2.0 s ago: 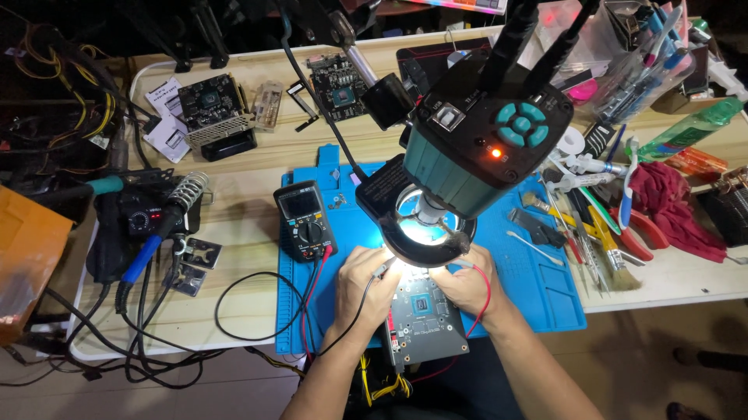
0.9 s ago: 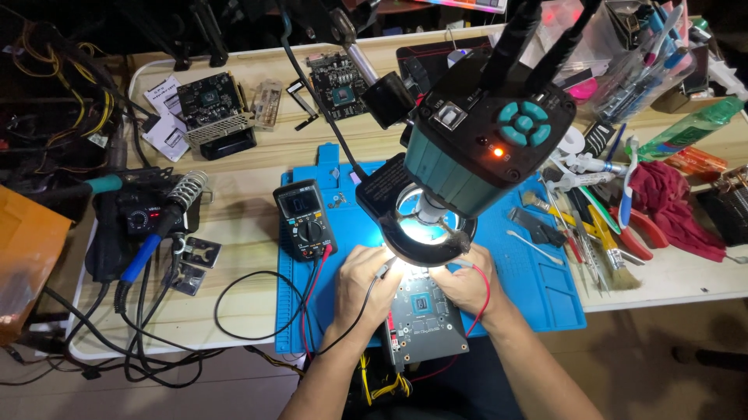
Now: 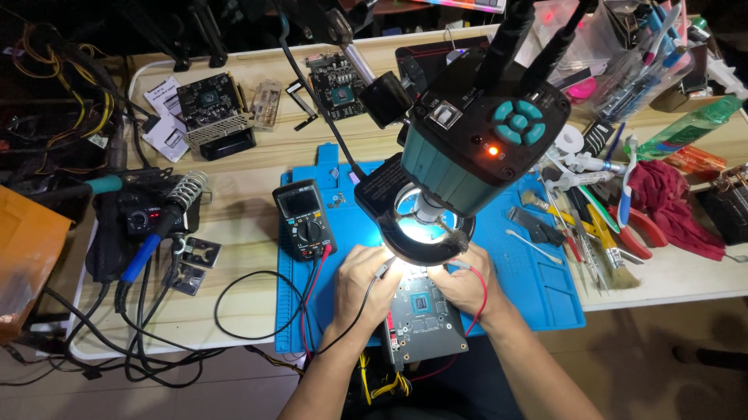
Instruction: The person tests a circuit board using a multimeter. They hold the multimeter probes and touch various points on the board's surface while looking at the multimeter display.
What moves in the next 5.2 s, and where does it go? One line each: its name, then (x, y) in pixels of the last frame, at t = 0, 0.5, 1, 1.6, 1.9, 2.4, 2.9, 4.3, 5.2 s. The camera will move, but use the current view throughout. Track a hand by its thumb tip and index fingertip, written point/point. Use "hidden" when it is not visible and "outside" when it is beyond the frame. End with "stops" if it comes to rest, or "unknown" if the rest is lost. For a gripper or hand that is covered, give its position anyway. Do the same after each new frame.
left hand: (397, 259)/(391, 280) (392, 260)/(393, 274) (390, 261)/(391, 275) (388, 260)/(391, 271) (383, 260)/(393, 252) (382, 261)/(395, 252) (394, 256)/(399, 265) (402, 255)/(399, 270) (403, 255)/(397, 272)

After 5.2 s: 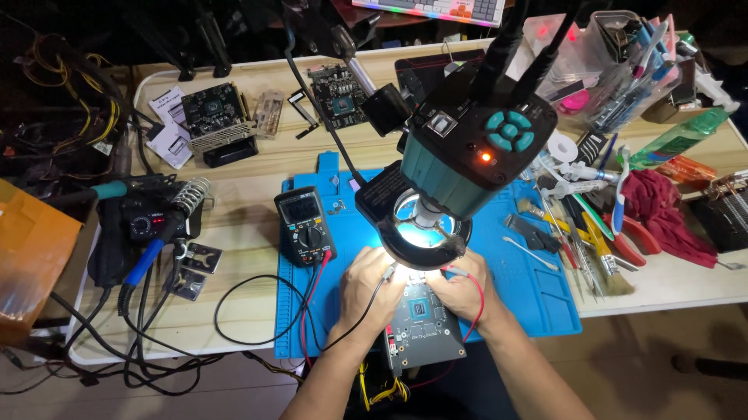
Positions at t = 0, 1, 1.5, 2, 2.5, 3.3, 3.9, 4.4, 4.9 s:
left hand: (402, 260)/(396, 278) (393, 264)/(393, 272) (389, 271)/(391, 276) (390, 268)/(392, 274) stops

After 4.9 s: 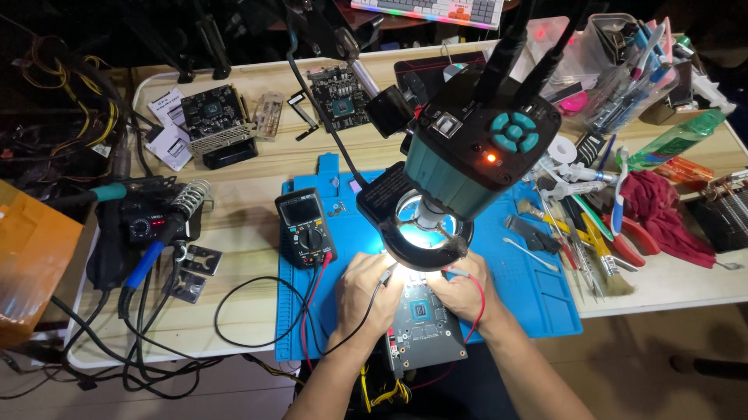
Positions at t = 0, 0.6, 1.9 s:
left hand: (394, 267)/(393, 288) (395, 268)/(391, 284) (393, 271)/(397, 268)
right hand: (421, 262)/(422, 259) (423, 264)/(421, 259) (426, 259)/(428, 273)

